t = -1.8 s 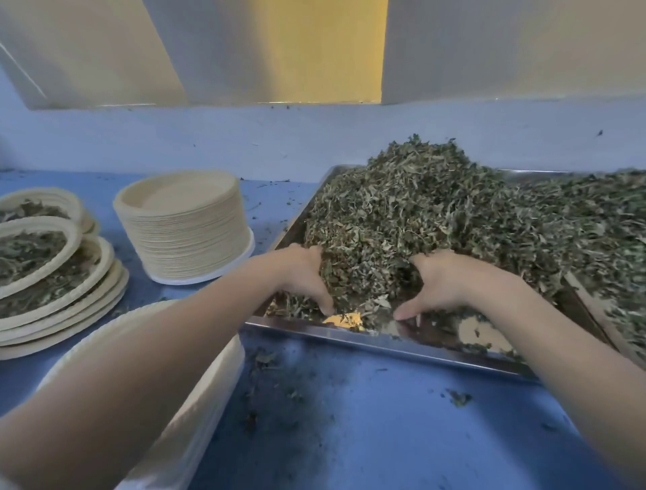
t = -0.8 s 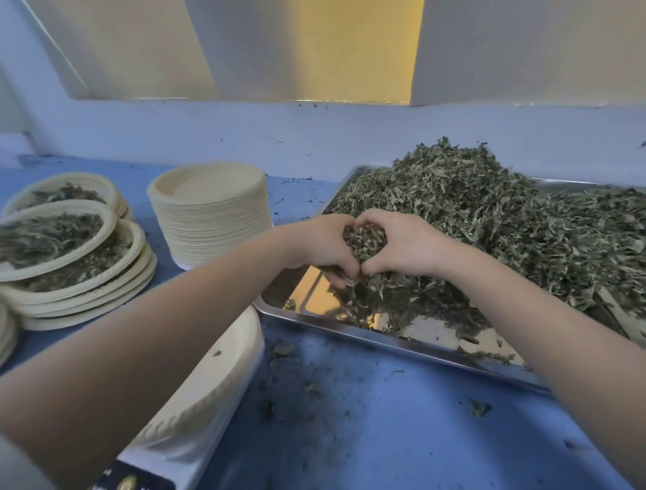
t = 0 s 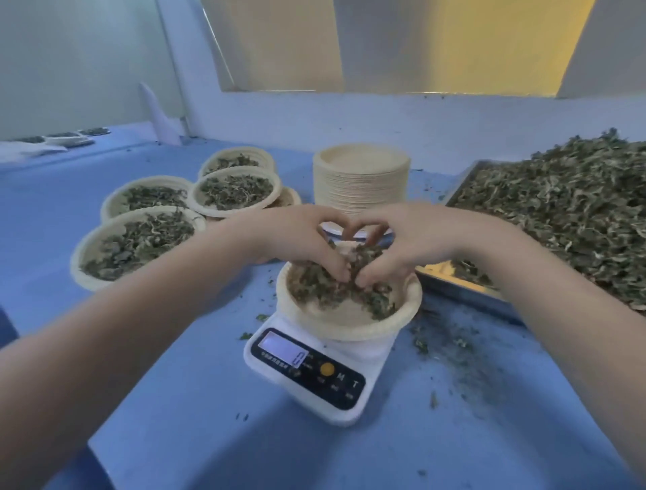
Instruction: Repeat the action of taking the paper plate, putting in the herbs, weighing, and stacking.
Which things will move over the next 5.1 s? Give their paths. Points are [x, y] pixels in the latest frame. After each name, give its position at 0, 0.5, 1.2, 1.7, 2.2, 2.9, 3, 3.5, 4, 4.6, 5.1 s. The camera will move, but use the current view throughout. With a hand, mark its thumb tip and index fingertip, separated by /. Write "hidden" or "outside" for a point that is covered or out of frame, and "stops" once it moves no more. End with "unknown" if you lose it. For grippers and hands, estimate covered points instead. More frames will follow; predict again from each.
pinch of dried herbs: hidden hidden hidden [361, 271] [355, 240] [353, 244] [353, 244] [371, 240] [360, 236] [390, 207] hidden
left hand: [352, 275]/[363, 232] [341, 235]/[349, 223] [339, 235]/[342, 227] [328, 228]/[344, 217] [325, 206]/[341, 211] [342, 223]/[352, 221] [338, 225]/[350, 222] [337, 226]/[348, 220] [330, 228]/[339, 222] [368, 213]/[379, 207] [359, 210]/[373, 204]
right hand: [351, 278]/[336, 235] [343, 246]/[336, 219] [331, 245]/[331, 231] [339, 257]/[335, 252] [334, 225]/[335, 215] [336, 224]/[336, 219] [336, 225]/[336, 219] [351, 221]/[353, 217] [352, 223]/[344, 208] [381, 197]/[376, 181] [395, 287]/[377, 234]

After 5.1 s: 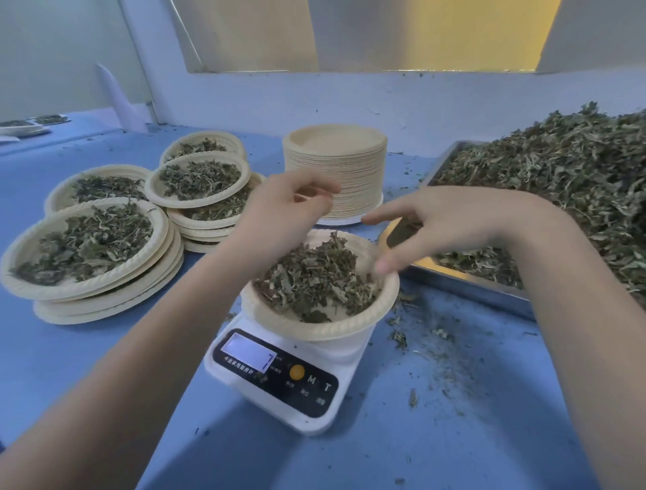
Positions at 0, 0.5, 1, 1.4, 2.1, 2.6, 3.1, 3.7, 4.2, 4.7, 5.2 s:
paper plate: [320, 283] [310, 277] [100, 215] [97, 237] [85, 239] stops
paper plate: [334, 140] [334, 140] [334, 140] [334, 140] [334, 140] [334, 140] [336, 139] [340, 83] [320, 251] [319, 273] [321, 275]
handful of dried herbs: [317, 280] [310, 274] [103, 213] [97, 236] [84, 238] stops
left hand: [329, 194]/[345, 187] [275, 231]/[265, 210] [41, 177]/[50, 160] [31, 214]/[47, 205] [17, 172]/[43, 153] [284, 146]/[307, 125] [295, 148]/[296, 153] [278, 82]/[286, 74] [253, 257]/[258, 229] [260, 259]/[240, 240] [246, 258]/[246, 254]
right hand: [368, 278]/[351, 220] [366, 341]/[311, 213] [159, 256]/[122, 162] [136, 265]/[104, 186] [131, 260]/[104, 168] [304, 189]/[294, 132] [377, 147]/[382, 140] [392, 96]/[408, 78] [374, 240]/[396, 249] [348, 245]/[387, 262] [334, 246]/[365, 223]

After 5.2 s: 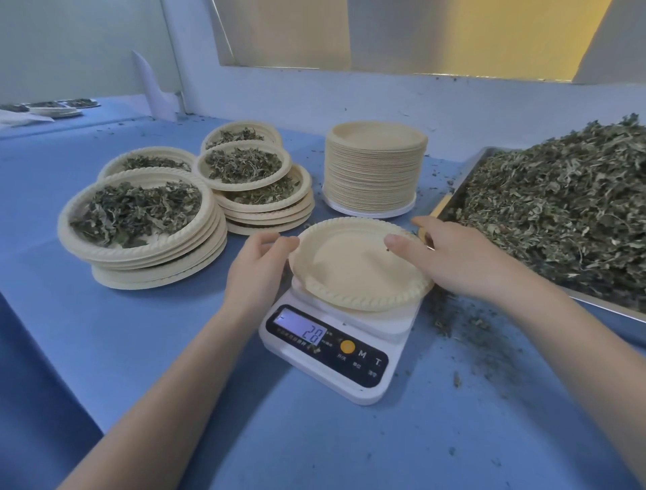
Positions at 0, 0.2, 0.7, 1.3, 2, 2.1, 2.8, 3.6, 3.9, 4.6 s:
handful of dried herbs: hidden hidden hidden hidden hidden hidden [515, 237] [507, 241] [531, 198] [376, 201]
left hand: [299, 238]/[293, 237] [292, 240]/[286, 234] [289, 240]/[286, 233] [290, 242]/[284, 237] [463, 198]/[477, 188] [496, 203]/[514, 194] [521, 258]/[513, 194] [509, 268]/[524, 245] [535, 235]/[543, 191] [381, 241]/[403, 197]
right hand: [384, 232]/[406, 215] [373, 247]/[389, 231] [368, 360]/[356, 239] [370, 365]/[341, 239] [446, 243]/[440, 203] [489, 241]/[488, 197] [534, 258]/[526, 213] [510, 270]/[504, 233] [535, 232]/[526, 185] [377, 233]/[362, 192]

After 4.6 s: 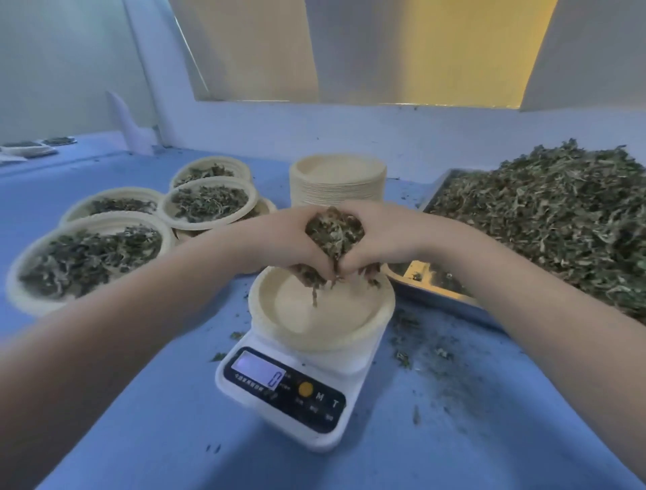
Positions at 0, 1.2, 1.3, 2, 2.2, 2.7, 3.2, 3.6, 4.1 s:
handful of dried herbs: [334, 235] [331, 295] stops
pinch of dried herbs: hidden hidden [309, 265] [312, 232] [315, 229] [341, 236] [431, 216] hidden hidden
left hand: [336, 278]/[355, 233] [289, 248]/[310, 252] [286, 241]/[308, 243] [285, 209]/[307, 197] [290, 215]/[315, 203] [319, 222]/[338, 211] [414, 221]/[437, 208] [393, 223]/[421, 213] [302, 246]/[314, 228]
right hand: [333, 269]/[318, 228] [305, 264]/[299, 241] [293, 271]/[289, 241] [304, 218]/[292, 215] [304, 215]/[294, 209] [329, 223]/[323, 213] [428, 217]/[420, 208] [384, 244]/[411, 254] [297, 285]/[302, 247]

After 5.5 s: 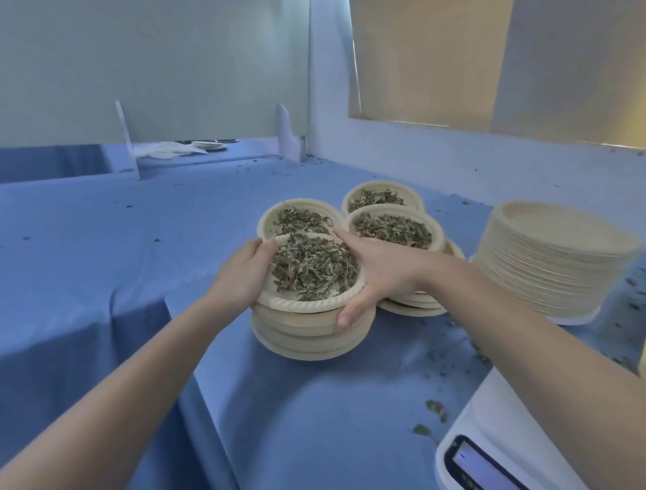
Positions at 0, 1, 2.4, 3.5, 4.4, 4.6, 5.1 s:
paper plate: [565, 228] [565, 228] [644, 217] [538, 395] [554, 408] stops
handful of dried herbs: [313, 267] [299, 255] stops
left hand: [269, 237]/[274, 243] [430, 211]/[425, 183] [531, 203]/[562, 200] [481, 333]/[457, 299] [605, 337]/[598, 298] [558, 323]/[556, 292] [519, 317]/[517, 289]
right hand: [338, 327]/[329, 225] [438, 313]/[437, 189] outside [612, 373]/[621, 344] outside/[612, 377] outside/[592, 365] outside/[617, 344]

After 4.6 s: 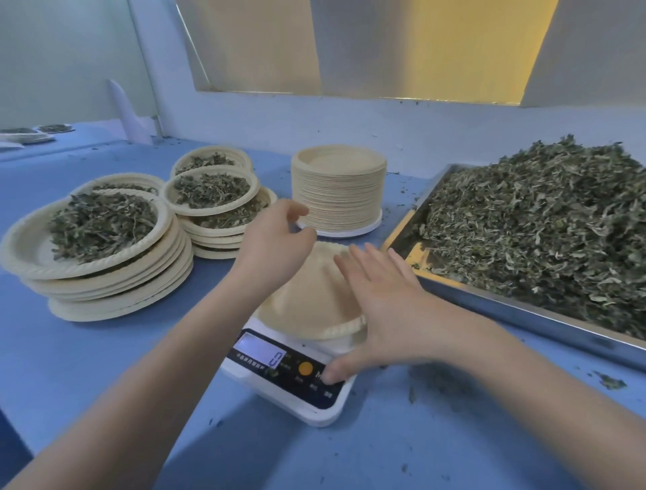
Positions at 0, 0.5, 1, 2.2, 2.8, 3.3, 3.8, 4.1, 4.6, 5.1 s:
handful of dried herbs: hidden hidden hidden [500, 197] [511, 184] [368, 197] [328, 290] stops
left hand: [306, 225]/[309, 204] [278, 228]/[279, 207] [324, 231]/[330, 209] [493, 223]/[512, 158] [510, 215]/[510, 161] [354, 240]/[360, 213] [282, 246]/[315, 233] [301, 240]/[321, 235] [315, 237]/[326, 238] [448, 236]/[462, 235]
right hand: [320, 380]/[331, 250] [312, 370]/[323, 226] [341, 330]/[350, 223] [504, 216]/[511, 159] [516, 192]/[510, 152] [360, 215]/[345, 188] [320, 251]/[310, 212] [309, 246]/[307, 227] [314, 242]/[315, 231] [449, 236]/[455, 232]

